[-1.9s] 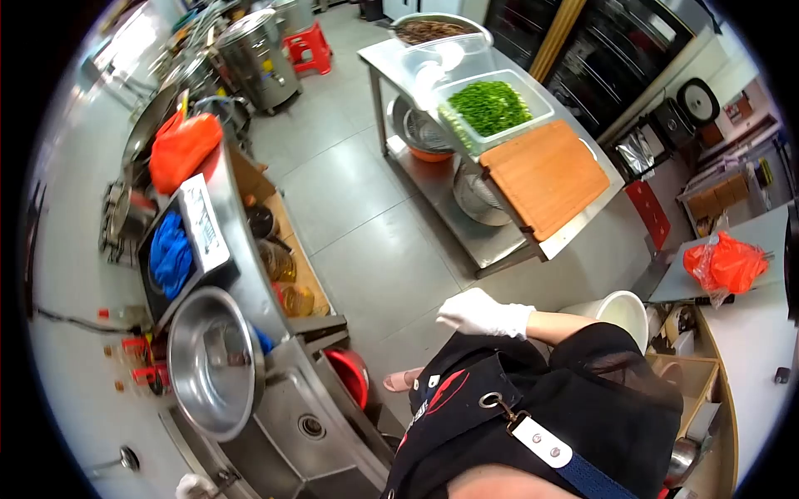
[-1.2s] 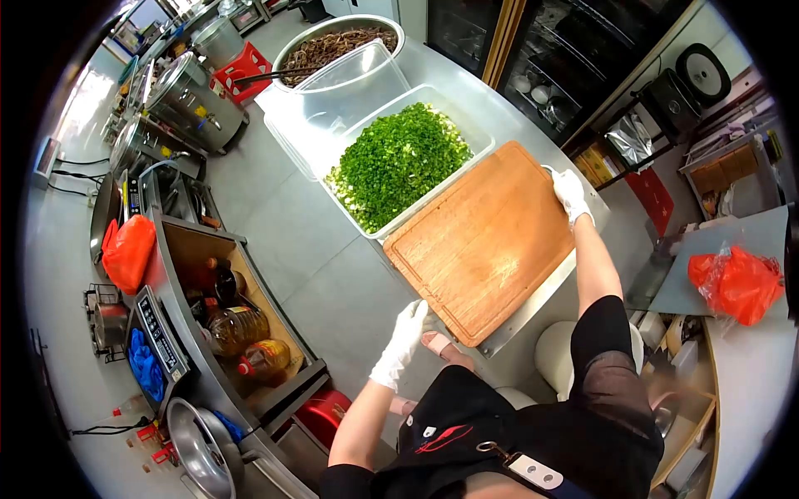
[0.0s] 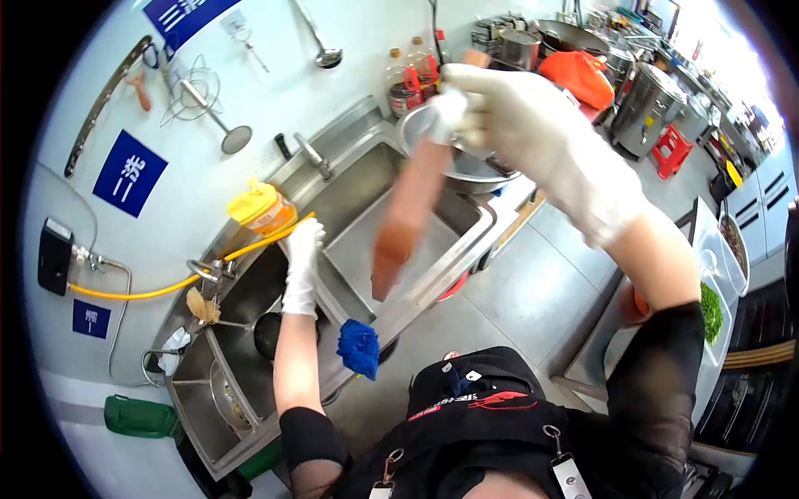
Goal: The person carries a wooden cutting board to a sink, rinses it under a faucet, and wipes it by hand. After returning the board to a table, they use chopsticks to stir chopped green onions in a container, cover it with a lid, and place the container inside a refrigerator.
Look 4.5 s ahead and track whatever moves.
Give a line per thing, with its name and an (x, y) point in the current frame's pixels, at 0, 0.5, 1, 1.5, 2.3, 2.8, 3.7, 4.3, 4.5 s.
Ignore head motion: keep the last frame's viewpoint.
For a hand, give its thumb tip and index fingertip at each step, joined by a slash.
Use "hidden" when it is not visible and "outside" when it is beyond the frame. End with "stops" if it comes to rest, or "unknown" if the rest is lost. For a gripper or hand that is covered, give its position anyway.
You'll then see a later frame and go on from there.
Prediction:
wooden cutting board: (413, 200) (336, 202) (352, 177) (340, 187) (337, 171) (338, 180) (332, 172) (348, 157) (337, 152)
left hand: (314, 221)/(318, 218) (285, 223)/(302, 233) (326, 167)/(339, 174) (342, 227)/(347, 224) (337, 215)/(340, 221) (338, 220)/(342, 221) (325, 229)/(330, 228) (334, 221)/(339, 220) (319, 220)/(327, 219)
right hand: (458, 101)/(438, 100) (310, 165)/(314, 168) (330, 179)/(320, 185) (364, 195)/(355, 208) (327, 160)/(320, 159) (332, 162)/(327, 158) (350, 212)/(356, 208) (326, 195)/(325, 183) (361, 201)/(364, 196)

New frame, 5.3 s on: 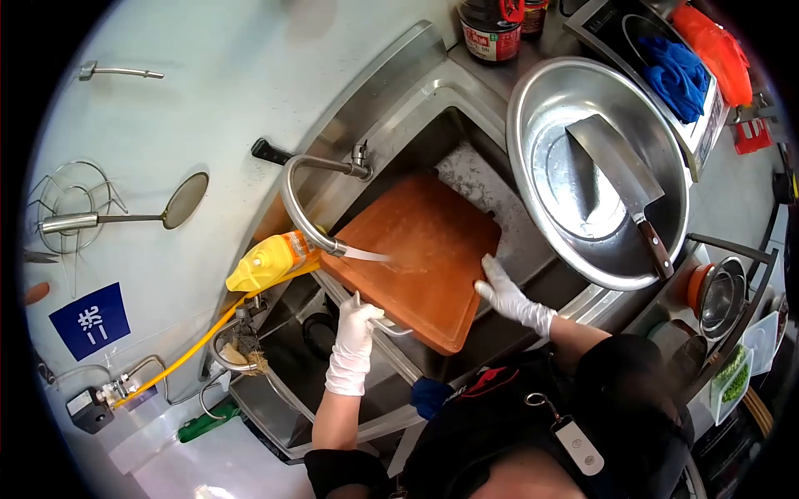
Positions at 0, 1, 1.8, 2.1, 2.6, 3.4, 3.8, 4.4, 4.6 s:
wooden cutting board: (413, 259) (424, 250) (426, 302) (404, 316) (391, 316) (428, 307) (445, 357) (417, 390) (412, 404)
left hand: (376, 313)/(384, 293) (395, 346)/(393, 331) (375, 372)/(380, 351) (374, 376)/(376, 360) (368, 373)/(371, 359) (392, 382)/(389, 371) (443, 422)/(439, 401) (358, 456)/(359, 440) (360, 460)/(360, 446)
right hand: (476, 286)/(485, 259) (495, 249)/(488, 232) (499, 282)/(491, 275) (449, 206)/(449, 195) (351, 144)/(348, 139) (474, 239)/(473, 258) (493, 296)/(486, 294) (486, 371)/(476, 350) (487, 392)/(476, 371)

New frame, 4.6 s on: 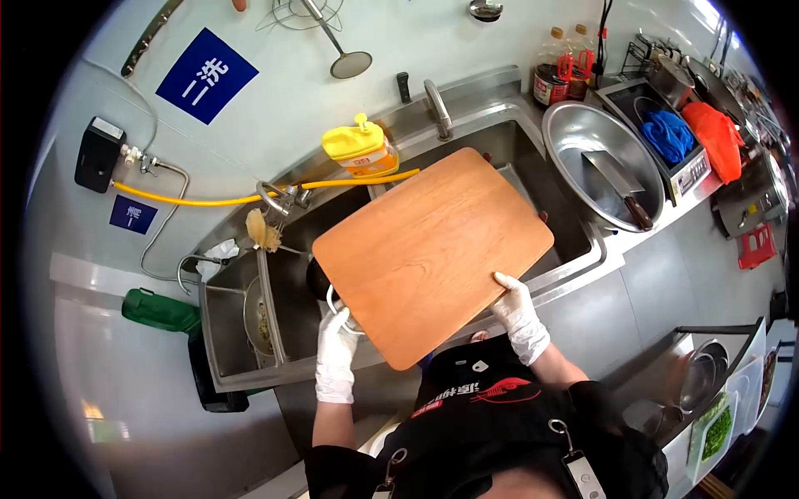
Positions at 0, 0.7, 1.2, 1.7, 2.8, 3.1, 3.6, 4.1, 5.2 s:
wooden cutting board: (431, 256) (432, 237) (427, 237) (410, 251) (413, 261) (416, 260) (413, 249) (406, 232) (380, 215)
left hand: (342, 310)/(352, 296) (358, 314)/(353, 292) (352, 316)/(351, 292) (334, 324)/(335, 301) (345, 331)/(339, 305) (348, 335)/(343, 308) (341, 323)/(339, 293) (327, 306)/(325, 285) (286, 304)/(283, 289)
right hand: (496, 274)/(488, 264) (490, 289)/(481, 264) (486, 284)/(474, 260) (546, 237)/(528, 232) (492, 170)/(477, 176) (484, 170)/(467, 177) (477, 154)/(463, 170) (491, 144)/(473, 155) (499, 111)/(480, 118)

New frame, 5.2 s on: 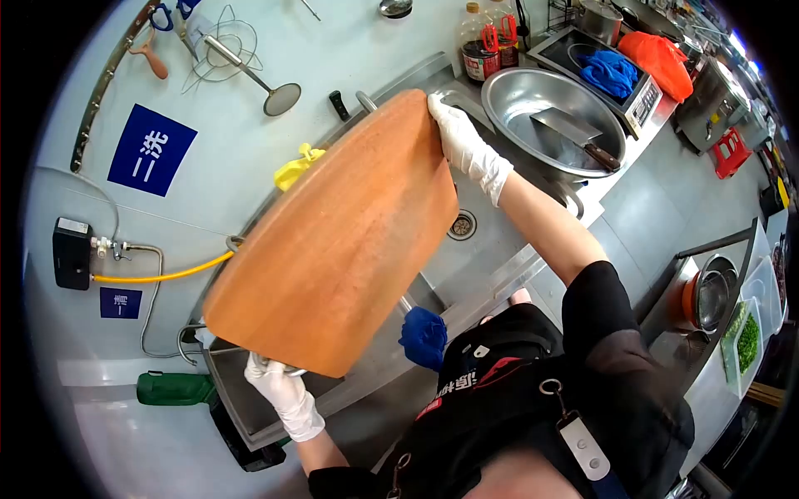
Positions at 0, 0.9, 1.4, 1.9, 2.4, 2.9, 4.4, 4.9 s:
wooden cutting board: (343, 237) (388, 255) (613, 360) (694, 396) (691, 420) stops
clear container of chopped green onions: (745, 341) (745, 341) (745, 341) (745, 341) (745, 341) (745, 341) (760, 339) (757, 295)
left hand: (281, 349)/(273, 336) (297, 340)/(285, 305) unknown
right hand: (431, 101)/(415, 113) (498, 161)/(471, 165) unknown

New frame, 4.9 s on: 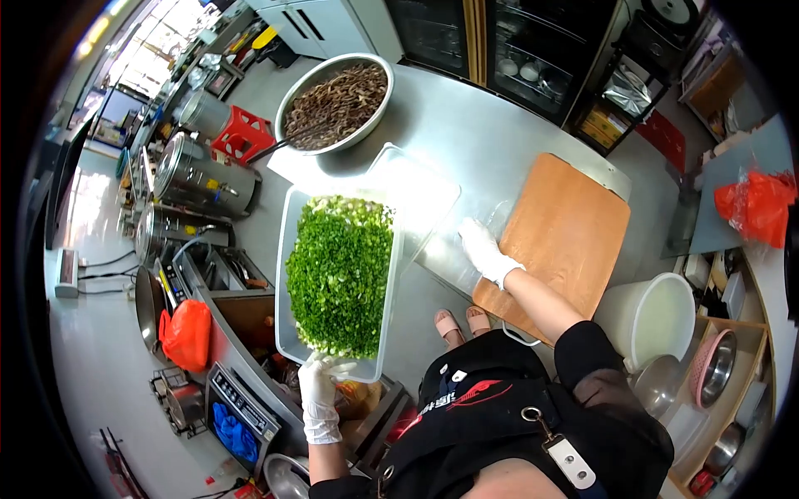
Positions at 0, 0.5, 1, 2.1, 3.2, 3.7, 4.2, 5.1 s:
clear container of chopped green onions: (338, 278) (352, 334) (333, 353) (433, 191) (442, 182) stops
clear plastic lid: (406, 200) (406, 200) (399, 241) (428, 58) (568, 228) (537, 202) stops
pair of long dark chopsticks: (287, 141) (287, 141) (287, 141) (287, 141) (287, 141) (287, 141) (247, 92) (489, 248)
left hand: (326, 362)/(335, 349) (350, 405)/(353, 391) (348, 420)/(349, 406) (411, 250)/(413, 246) (341, 349)/(330, 341) (305, 264)/(306, 256) (284, 262)/(288, 260) (374, 226)/(373, 215)
right hand: (463, 235)/(460, 234) (389, 280)/(382, 275) (418, 224)/(421, 206) (483, 44)/(489, 44) (607, 205)/(611, 203) (278, 158)/(270, 123) (229, 78)/(245, 82) (503, 257)/(498, 249)

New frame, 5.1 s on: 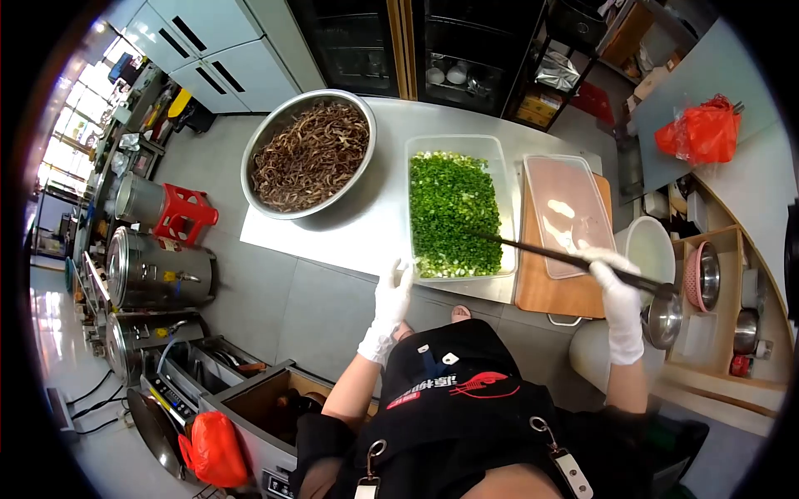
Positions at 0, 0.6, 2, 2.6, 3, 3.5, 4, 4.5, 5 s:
pair of long dark chopsticks: (568, 259) (510, 290) (508, 173) (562, 226) (512, 259) (520, 198) (514, 222) (547, 229) (535, 221)
right hand: (592, 263)/(585, 258) (506, 286)/(494, 275) (494, 174)/(488, 171) (541, 227)/(533, 220) (482, 261)/(478, 257) (507, 194)/(502, 189) (494, 223)/(486, 216) (521, 240)/(518, 238) (517, 222)/(510, 219)

